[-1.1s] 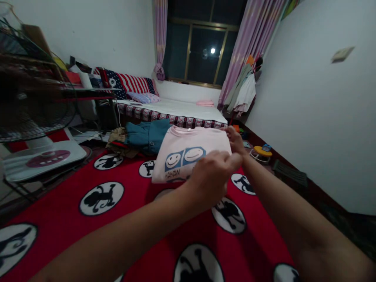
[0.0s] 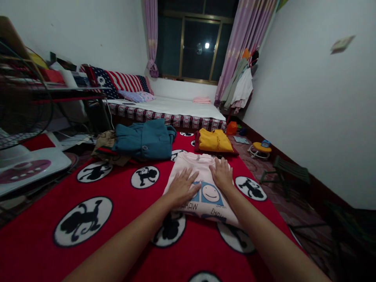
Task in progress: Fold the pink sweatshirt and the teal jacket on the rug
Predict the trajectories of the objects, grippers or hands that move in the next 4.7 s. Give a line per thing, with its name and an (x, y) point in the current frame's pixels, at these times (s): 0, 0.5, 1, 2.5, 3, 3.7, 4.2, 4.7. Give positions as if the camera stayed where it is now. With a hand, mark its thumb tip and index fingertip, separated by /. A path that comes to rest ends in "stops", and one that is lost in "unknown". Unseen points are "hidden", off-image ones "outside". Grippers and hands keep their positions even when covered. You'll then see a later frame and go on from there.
pink sweatshirt with smiley print: (201, 186) (202, 184) (202, 184) (208, 176) (204, 170) (220, 121) (212, 135) (212, 136)
left hand: (201, 185)/(199, 172) (185, 187)/(180, 174) (202, 198)/(201, 181) (217, 188)/(217, 191) (227, 207)/(224, 210) (199, 188)/(204, 184) (199, 190)/(204, 188) (199, 190)/(205, 189)
right hand: (211, 165)/(216, 158) (219, 190)/(225, 180) (201, 199)/(200, 182) (211, 171)/(213, 170) (208, 180)/(209, 182) (218, 123)/(222, 125) (218, 127)/(223, 127) unknown

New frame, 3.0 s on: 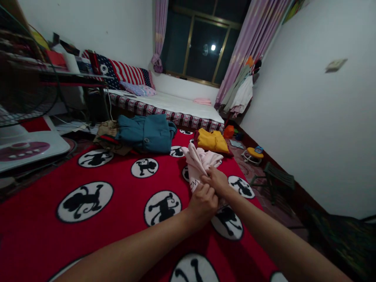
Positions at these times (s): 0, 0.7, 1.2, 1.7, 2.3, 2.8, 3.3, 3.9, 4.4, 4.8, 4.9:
pink sweatshirt with smiley print: (201, 166) (218, 122) (209, 135) (210, 135) (211, 136) (215, 137) stops
teal jacket: (147, 134) (147, 134) (147, 134) (147, 134) (147, 134) (147, 134) (151, 134) (178, 174) (160, 177) (166, 185) (169, 189)
left hand: (219, 201)/(216, 203) (195, 183)/(200, 180) (195, 184)/(200, 183) (195, 185)/(200, 184) (195, 182)/(199, 183) (197, 188)/(200, 189) (138, 130)/(124, 123) (140, 187)/(150, 192) (146, 161)/(142, 145) (140, 162)/(147, 149) (144, 166)/(152, 154)
right hand: (204, 176)/(204, 178) (218, 125)/(221, 127) (217, 129)/(222, 129) unknown

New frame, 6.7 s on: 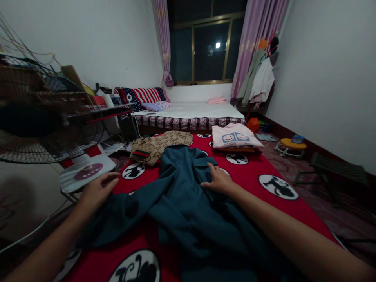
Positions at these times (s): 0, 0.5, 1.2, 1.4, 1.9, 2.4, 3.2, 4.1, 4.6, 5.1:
teal jacket: (191, 208) (206, 201) (205, 214) (200, 214) (204, 189) (205, 187) (200, 195) (196, 196) (194, 192) (192, 182)
left hand: (121, 180)/(122, 177) (173, 178)/(166, 164) (176, 194)/(183, 181) (169, 186)/(179, 176) (188, 159)/(189, 150) (198, 212)/(227, 207) (133, 223)/(134, 231) (189, 263)/(191, 270) (188, 268)/(193, 268) (179, 150)/(180, 148)
right hand: (202, 186)/(208, 164) (264, 171)/(264, 172) (226, 181)/(227, 179) (229, 175)/(231, 177) (230, 161)/(227, 152) (285, 276)/(244, 218) (297, 220)/(301, 221) (279, 245)/(267, 248) (279, 229)/(263, 237) (252, 149)/(246, 149)

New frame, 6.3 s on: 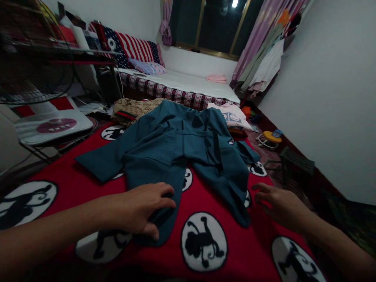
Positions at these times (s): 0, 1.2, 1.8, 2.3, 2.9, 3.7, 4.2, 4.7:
teal jacket: (182, 153) (183, 153) (185, 152) (183, 162) (186, 162) (188, 172) (186, 179) (183, 181)
left hand: (155, 238)/(176, 209) (168, 229)/(170, 216) (181, 207)/(185, 208) (194, 204)/(195, 201) (198, 201)/(197, 180) (142, 168)/(141, 169) (125, 213)/(135, 193) (139, 204)/(138, 201)
right hand: (264, 195)/(257, 199) (216, 207)/(216, 209) (194, 211)/(189, 212) (209, 178)/(207, 172) (254, 184)/(252, 184) (261, 189)/(253, 178) (273, 214)/(254, 199) (269, 214)/(266, 210)

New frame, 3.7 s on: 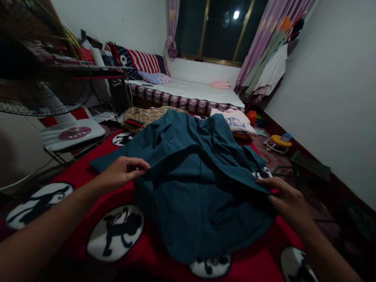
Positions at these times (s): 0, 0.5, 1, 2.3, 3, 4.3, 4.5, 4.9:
teal jacket: (191, 176) (190, 183) (187, 185) (180, 179) (186, 176) (194, 169) (194, 168) (195, 166)
left hand: (148, 172)/(147, 172) (132, 214)/(141, 195) (145, 206)/(144, 203) (123, 190)/(130, 188) (188, 168)/(191, 156) unknown
right hand: (267, 194)/(258, 182) (281, 222)/(260, 205) (276, 221)/(274, 217) (249, 212)/(241, 209) (243, 157)/(243, 157) unknown

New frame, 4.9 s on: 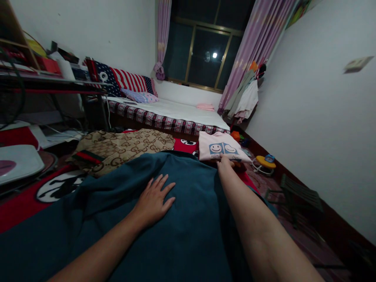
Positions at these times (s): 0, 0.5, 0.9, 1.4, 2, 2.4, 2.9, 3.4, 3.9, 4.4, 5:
teal jacket: (179, 218) (175, 218) (171, 229) (171, 238) (179, 238) (180, 229) (176, 245) (174, 268) stops
left hand: (174, 198)/(176, 184) (174, 198)/(175, 184) (152, 179)/(151, 159) (157, 147)/(161, 139) (176, 182)/(175, 171) (173, 171)/(171, 161) (173, 181)/(168, 169) (169, 194)/(165, 180) (165, 194)/(164, 182) stops
right hand: (220, 154)/(229, 159) (206, 160)/(214, 158) (196, 184)/(194, 175) (207, 170)/(208, 156) (217, 190)/(220, 181) (210, 183)/(214, 175) (209, 183)/(214, 175) (211, 193)/(219, 185) (213, 194)/(219, 186) (213, 195)/(219, 186) (214, 195)/(219, 189)

